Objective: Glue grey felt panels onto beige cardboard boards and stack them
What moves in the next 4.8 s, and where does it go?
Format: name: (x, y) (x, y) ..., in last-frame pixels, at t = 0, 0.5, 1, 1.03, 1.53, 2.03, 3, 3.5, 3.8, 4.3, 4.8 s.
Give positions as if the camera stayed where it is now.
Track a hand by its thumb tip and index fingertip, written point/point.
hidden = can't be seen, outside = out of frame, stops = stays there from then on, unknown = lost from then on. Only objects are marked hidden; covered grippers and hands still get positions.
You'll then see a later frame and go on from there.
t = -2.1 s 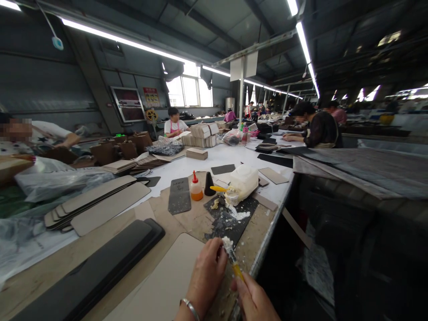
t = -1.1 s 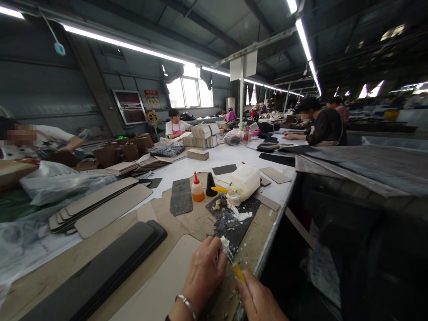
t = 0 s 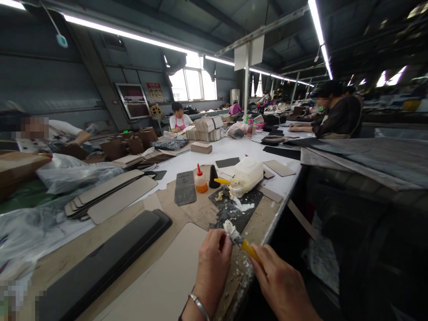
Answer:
yellow-handled glue brush: (246, 246) (247, 242) (255, 240) (253, 240) (244, 244) (254, 239) (254, 244) (230, 247) (215, 249) (192, 251) (186, 255)
beige cardboard board: (169, 274) (169, 274) (169, 274) (169, 274) (169, 274) (169, 274) (169, 274) (169, 274) (169, 274) (166, 297) (158, 317)
left hand: (227, 235)/(229, 243) (230, 230)/(229, 237) (227, 229)/(225, 231) (230, 231)/(228, 232) (224, 233)/(227, 239) (228, 228)/(229, 227) (203, 219)/(205, 222) (234, 244)/(232, 222) (191, 258)/(193, 269) outside/(137, 306) outside
right hand: (253, 255)/(248, 250) (256, 250)/(248, 244) (264, 246)/(258, 241) (262, 247)/(256, 241) (256, 251)/(248, 247) (260, 247)/(254, 242) (259, 252)/(253, 246) unknown

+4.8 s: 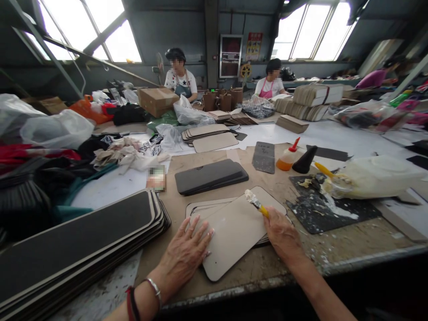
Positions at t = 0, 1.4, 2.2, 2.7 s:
yellow-handled glue brush: (263, 210) (255, 210) (256, 214) (271, 223)
beige cardboard board: (234, 232) (232, 216) (230, 221) (233, 221)
left hand: (203, 250)/(212, 234) (219, 218)/(221, 220) (226, 246)/(233, 231) (235, 226)/(234, 233)
right hand: (266, 216)/(264, 211) (262, 216)/(260, 218) (262, 218)/(259, 219) (278, 228)/(275, 222)

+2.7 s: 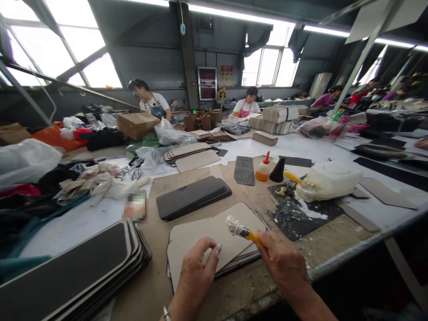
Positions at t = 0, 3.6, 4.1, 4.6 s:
yellow-handled glue brush: (253, 236) (301, 188) (329, 182) (335, 191)
right hand: (259, 240)/(256, 234) (300, 187)/(297, 189) (325, 175)/(335, 188) (344, 186)/(343, 193)

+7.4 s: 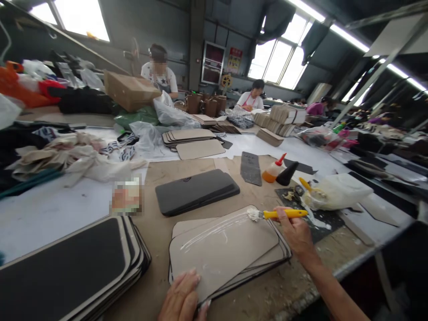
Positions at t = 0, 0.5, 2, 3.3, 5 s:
yellow-handled glue brush: (276, 214) (228, 250) (246, 261) (223, 300) (236, 294)
left hand: (197, 297)/(198, 298) (202, 305)/(201, 298) outside outside outside
right hand: (278, 208)/(274, 211) (231, 245)/(224, 247) (246, 260)/(242, 257) (226, 300)/(219, 299) (244, 290)/(234, 282)

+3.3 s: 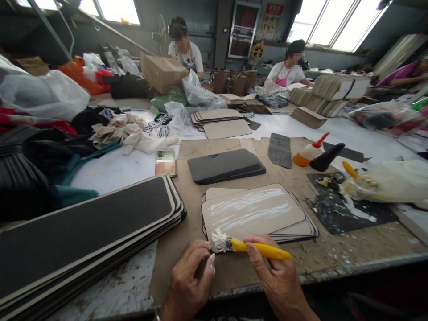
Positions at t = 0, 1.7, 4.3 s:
yellow-handled glue brush: (247, 247) (259, 244) (269, 239)
right hand: (250, 247)/(244, 247) (268, 244)/(259, 236) (280, 235)/(271, 232)

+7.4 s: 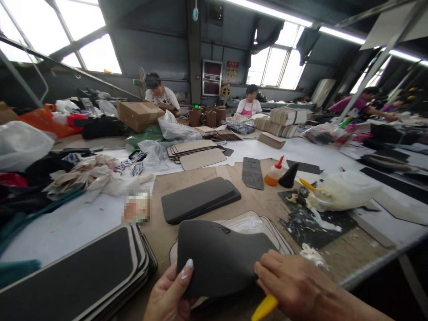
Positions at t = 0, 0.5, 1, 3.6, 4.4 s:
yellow-handled glue brush: (284, 287) (339, 293) (281, 234) (263, 222) (260, 209)
dark grey felt panel: (224, 259) (261, 297) (231, 270) (221, 257) (222, 254)
right hand: (263, 276)/(262, 285) (318, 283)/(332, 315) (275, 234)/(274, 239) (259, 226)/(263, 227) (254, 211)/(256, 212)

